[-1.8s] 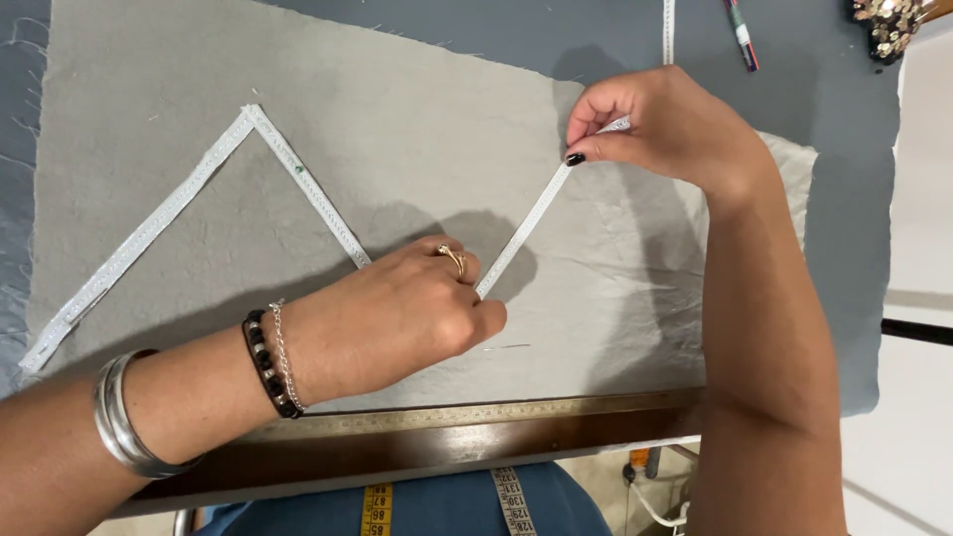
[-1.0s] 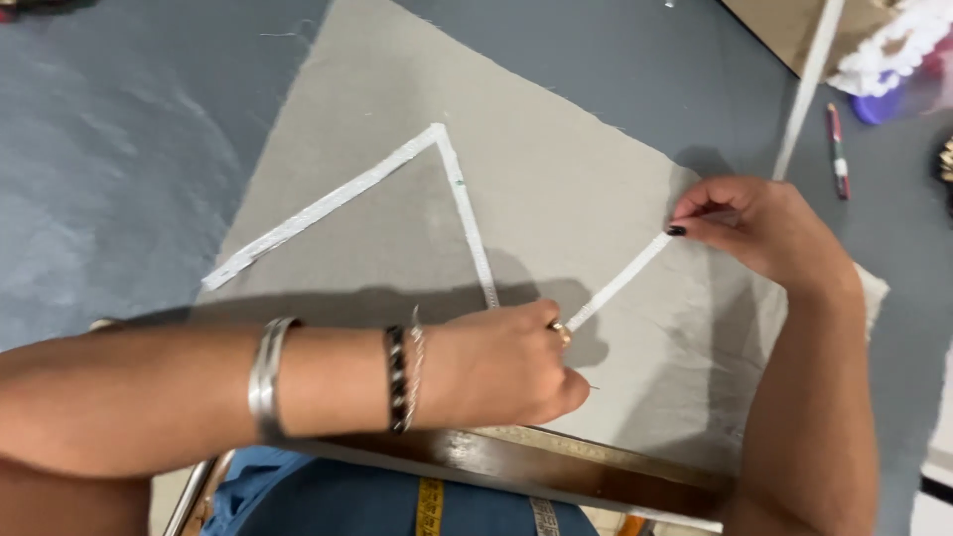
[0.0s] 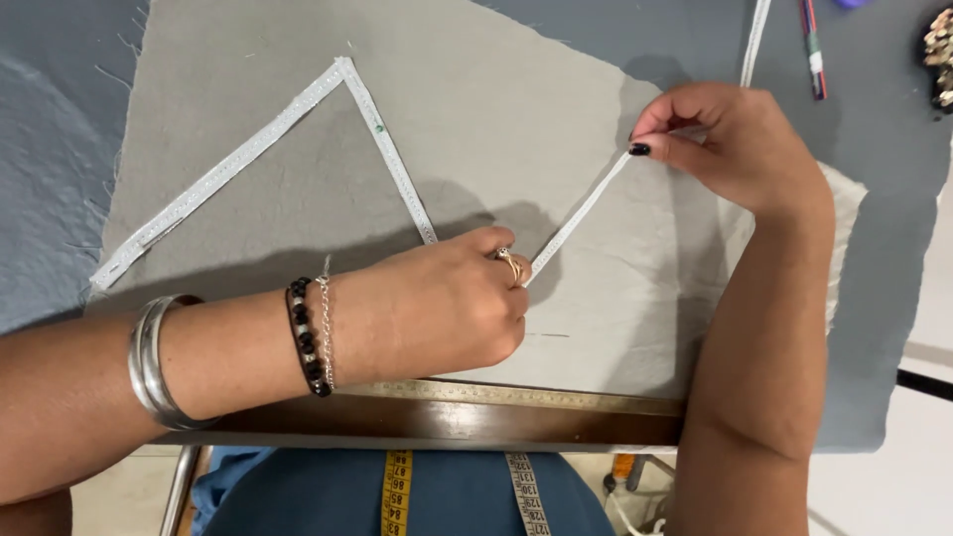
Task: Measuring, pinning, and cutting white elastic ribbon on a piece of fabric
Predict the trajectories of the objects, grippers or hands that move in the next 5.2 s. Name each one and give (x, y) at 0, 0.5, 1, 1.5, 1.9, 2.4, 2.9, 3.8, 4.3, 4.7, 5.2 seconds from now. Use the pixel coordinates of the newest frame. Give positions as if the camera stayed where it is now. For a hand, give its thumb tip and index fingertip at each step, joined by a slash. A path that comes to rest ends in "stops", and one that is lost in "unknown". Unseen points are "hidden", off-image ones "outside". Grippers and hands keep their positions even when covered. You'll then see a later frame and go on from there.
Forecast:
long white elastic ribbon: (614, 171) (621, 165) (619, 173) (629, 167) (633, 161) (629, 165) (623, 167) (614, 174) (613, 174) (623, 168) (650, 147)
left hand: (491, 293)/(468, 331) (490, 293)/(464, 321) (483, 295)/(461, 324) (483, 304)/(478, 319) (468, 293)/(473, 316) (471, 290)/(475, 314) (476, 287)/(477, 314) (471, 301)/(472, 322) (462, 302)/(455, 327) (459, 307)/(438, 325) (489, 328)/(470, 308)
right hand: (647, 139)/(639, 140) (652, 135)/(647, 135) (656, 144)/(650, 141) (653, 139)/(652, 137) (651, 129)/(654, 126) (657, 140)/(650, 137) (655, 142)/(641, 136) (638, 144)/(632, 143) (632, 145)/(631, 142) (638, 161)/(644, 141) (561, 215)/(561, 195)

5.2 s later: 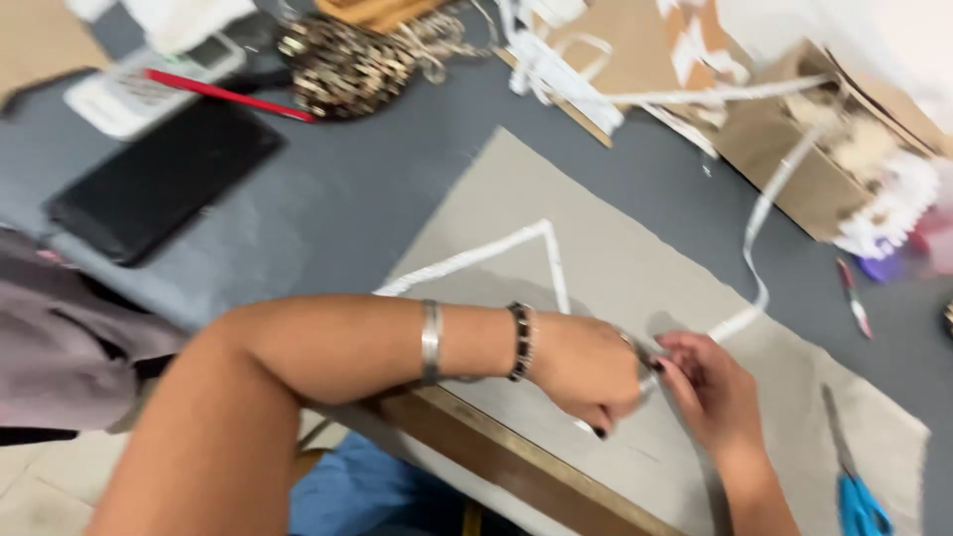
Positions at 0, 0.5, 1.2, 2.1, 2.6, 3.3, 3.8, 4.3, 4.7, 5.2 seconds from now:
long white elastic ribbon: (744, 317) (743, 318) (738, 330) (732, 337) (728, 334) (710, 331) (704, 334) (713, 333) (721, 333) (728, 332)
left hand: (607, 423)/(592, 403) (602, 444)/(612, 403) (590, 424)/(610, 404) (579, 415)/(603, 416) (604, 506)/(597, 442) (604, 510)/(591, 436) (605, 515)/(586, 429) (605, 513)/(592, 419) (599, 466)/(589, 416) (582, 399)/(589, 403)
right hand: (663, 360)/(666, 344) (651, 377)/(651, 358) (657, 363)/(665, 343) (680, 405)/(678, 389) (608, 424)/(607, 409) (599, 424)/(602, 415) (602, 424)/(602, 414) (611, 411)/(605, 416) (615, 409)/(606, 411) (611, 412)/(610, 406)

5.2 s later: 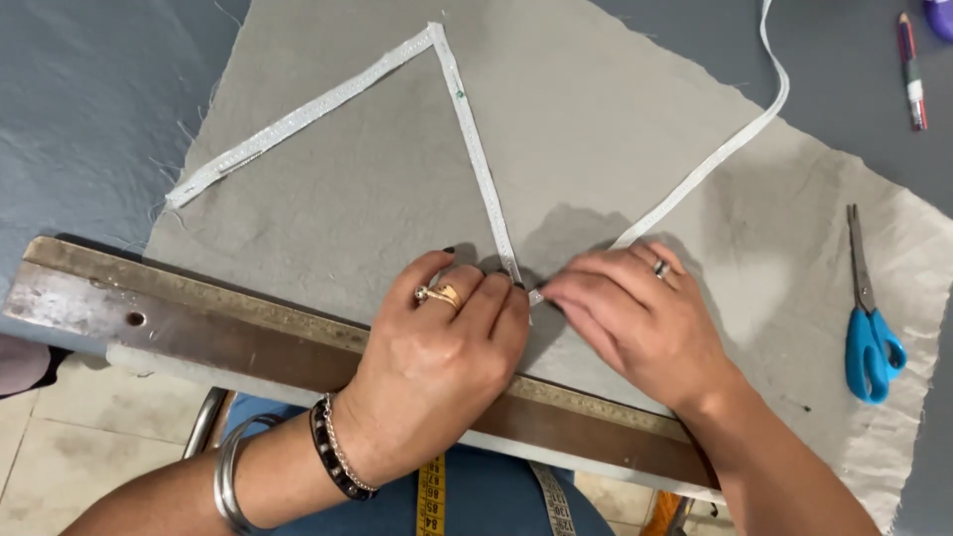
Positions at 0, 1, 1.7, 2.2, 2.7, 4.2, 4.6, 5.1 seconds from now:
long white elastic ribbon: (716, 158) (703, 173) (701, 160) (707, 157) (709, 151) (697, 151) stops
left hand: (498, 293)/(511, 295) (494, 321)/(500, 317) (490, 300)/(502, 299) (497, 296)/(506, 291) (516, 309)/(518, 309) (544, 363)/(513, 323) (533, 360)/(505, 324) (530, 357)/(503, 325)
right hand: (552, 296)/(549, 289) (540, 337)/(554, 340) (640, 327)/(638, 328) (587, 286)/(576, 274) (553, 287)/(545, 277) (540, 296)/(543, 294) stops

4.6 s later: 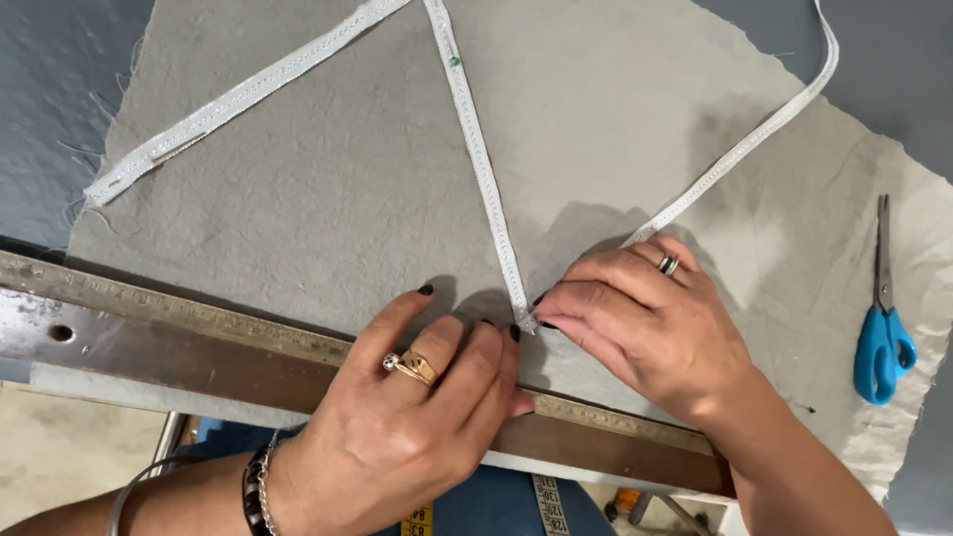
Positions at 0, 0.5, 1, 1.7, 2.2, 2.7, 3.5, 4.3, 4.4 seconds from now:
left hand: (539, 393)/(507, 346) (535, 391)/(504, 347) (454, 357)/(461, 352) (491, 326)/(459, 350) (496, 325)/(460, 347) (496, 325)/(466, 338) (491, 326)/(458, 347) (495, 325)/(465, 339) (501, 324)/(464, 337)
right hand: (546, 307)/(548, 305) (549, 308)/(548, 305) (554, 312)/(557, 300) (555, 325)/(554, 305) (547, 321)/(555, 311) (554, 318)/(558, 311) (584, 291)/(591, 277) (570, 332)/(549, 334) (577, 331)/(549, 330)

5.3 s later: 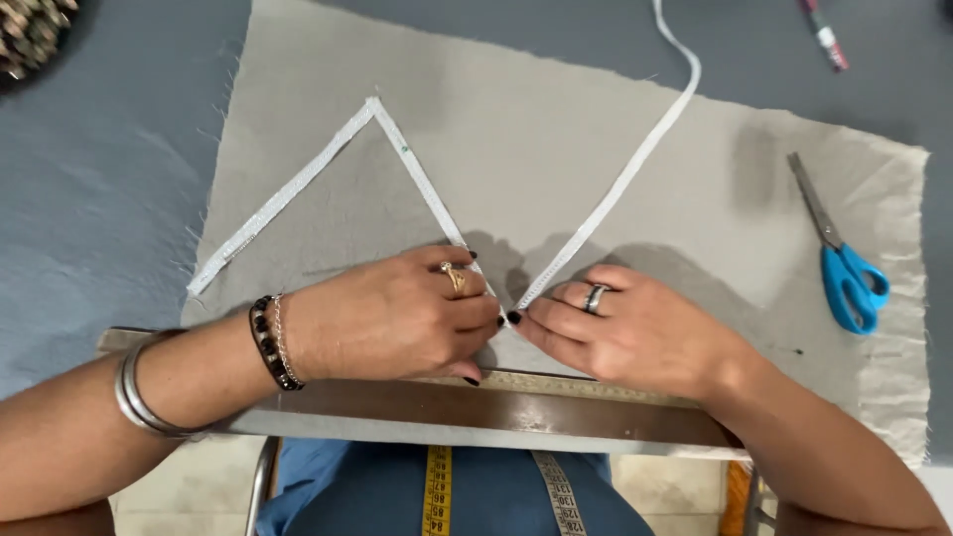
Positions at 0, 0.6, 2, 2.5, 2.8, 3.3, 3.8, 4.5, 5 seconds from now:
long white elastic ribbon: (640, 156) (659, 173) (623, 152) (673, 118) (708, 114) (723, 68) (685, 73) (647, 81) (657, 83)
blue-handled scissors: (834, 246) (834, 246) (834, 246) (834, 246) (834, 246) (828, 222) (837, 248) (896, 258) (729, 306)
left hand: (484, 375)/(468, 326) outside (467, 300)/(453, 317) (551, 283)/(563, 237) (641, 211)/(645, 187) (699, 167)/(714, 155) (679, 194)/(694, 202) (667, 194)/(662, 218) (676, 216)/(664, 233)
right hand: (557, 319)/(521, 322) (561, 317)/(525, 323) (531, 310)/(532, 294) (591, 243)/(585, 248) (658, 192)/(651, 196) (823, 272)/(831, 241) (880, 307)/(872, 272) (881, 294)/(906, 260) (705, 366)/(698, 317)

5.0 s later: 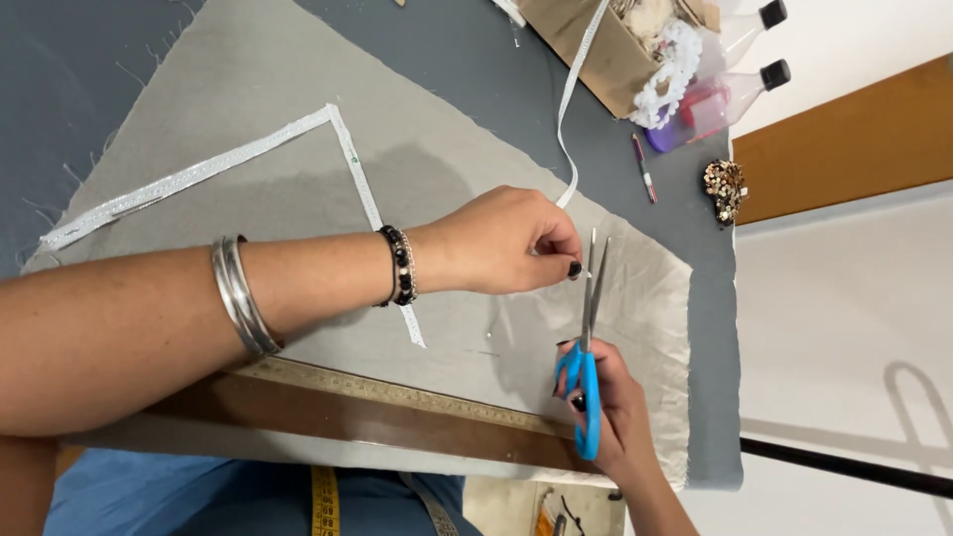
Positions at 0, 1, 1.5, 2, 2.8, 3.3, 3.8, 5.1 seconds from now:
long white elastic ribbon: (572, 167) (567, 165) (567, 165) (569, 168) (569, 171) (584, 167) (540, 214) (529, 215)
blue-handled scissors: (587, 345) (576, 344) (571, 341) (569, 346) (636, 297) (638, 281) stops
left hand: (571, 264)/(560, 277) (566, 265)/(548, 283) (540, 258)/(520, 273) (542, 263)/(524, 277) (549, 266)/(559, 271) (587, 259)/(614, 252) (436, 293)/(461, 278) (399, 331)/(387, 340)
right hand: (571, 390)/(567, 351) (569, 394)/(560, 346) (565, 395)/(556, 352) (562, 396)/(553, 361) (639, 336)/(653, 317) (563, 291)/(610, 197) (494, 313)/(480, 316) (440, 329)/(446, 316)

